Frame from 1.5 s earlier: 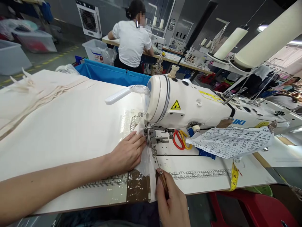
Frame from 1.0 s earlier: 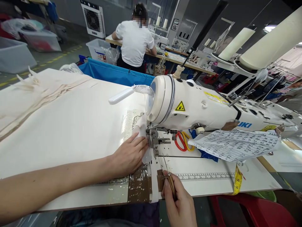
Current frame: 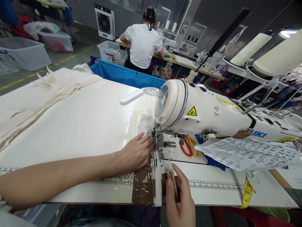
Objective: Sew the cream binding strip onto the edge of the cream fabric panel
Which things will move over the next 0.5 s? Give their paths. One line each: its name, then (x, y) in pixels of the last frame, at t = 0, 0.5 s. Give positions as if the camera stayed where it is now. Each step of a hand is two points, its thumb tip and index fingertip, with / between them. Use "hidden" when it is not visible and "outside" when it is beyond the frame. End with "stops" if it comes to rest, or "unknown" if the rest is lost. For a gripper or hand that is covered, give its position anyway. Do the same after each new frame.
wooden-handled awl: (173, 182) (153, 168)
right hand: (171, 179)/(172, 166) (152, 163)/(149, 155)

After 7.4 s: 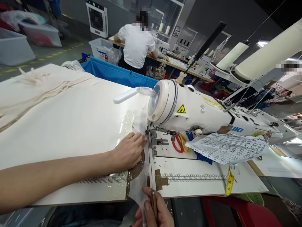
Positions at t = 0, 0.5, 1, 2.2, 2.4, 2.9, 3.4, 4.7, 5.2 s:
wooden-handled awl: hidden hidden (153, 190) (148, 184) (156, 160) (152, 151) (152, 151) hidden hidden
sheer cream fabric panel: (141, 180) (141, 173) (143, 166) (143, 151) (143, 145) (144, 141) (144, 140) (144, 163) (147, 170)
left hand: (142, 153)/(146, 142) (142, 147)/(146, 137) (144, 154)/(147, 143) (144, 134)/(144, 137) (144, 134)/(143, 137) (146, 134)/(144, 136) (146, 132)/(143, 136) (138, 149)/(146, 146) (134, 144)/(147, 141)

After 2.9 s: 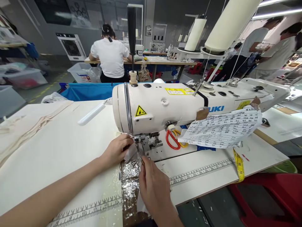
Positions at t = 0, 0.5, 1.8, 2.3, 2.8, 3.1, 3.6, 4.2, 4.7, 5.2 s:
wooden-handled awl: (142, 161) (141, 161) hidden hidden (159, 194) (157, 186) (150, 174) (148, 169) (137, 176) (143, 188)
sheer cream fabric panel: (132, 153) (132, 152) (140, 176) (145, 182) (145, 199) (141, 197) (137, 192) (136, 185) (129, 180) (134, 183)
left hand: (133, 144)/(132, 147) (132, 142)/(131, 147) (130, 163)/(139, 155) (126, 158)/(139, 150) (131, 154)/(138, 151) (129, 154)/(138, 153) (131, 153)/(138, 152) (130, 155)/(137, 150) (136, 153)/(136, 151) (134, 146)/(135, 147)

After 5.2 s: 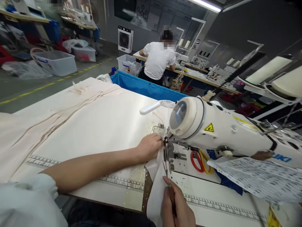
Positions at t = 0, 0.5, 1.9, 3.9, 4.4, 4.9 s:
wooden-handled awl: (170, 189) (171, 168) (172, 163) hidden (174, 201) (172, 192)
sheer cream fabric panel: (157, 180) (159, 164) (161, 162) (158, 188) (161, 188) (161, 187)
left hand: (161, 147)/(161, 149) (163, 144)/(163, 149) (163, 144)/(161, 148) (159, 161)/(165, 153) (161, 164)/(166, 153) (160, 171)/(167, 158)
right hand: (167, 191)/(162, 179) (173, 172)/(169, 162) (177, 172)/(170, 161) unknown

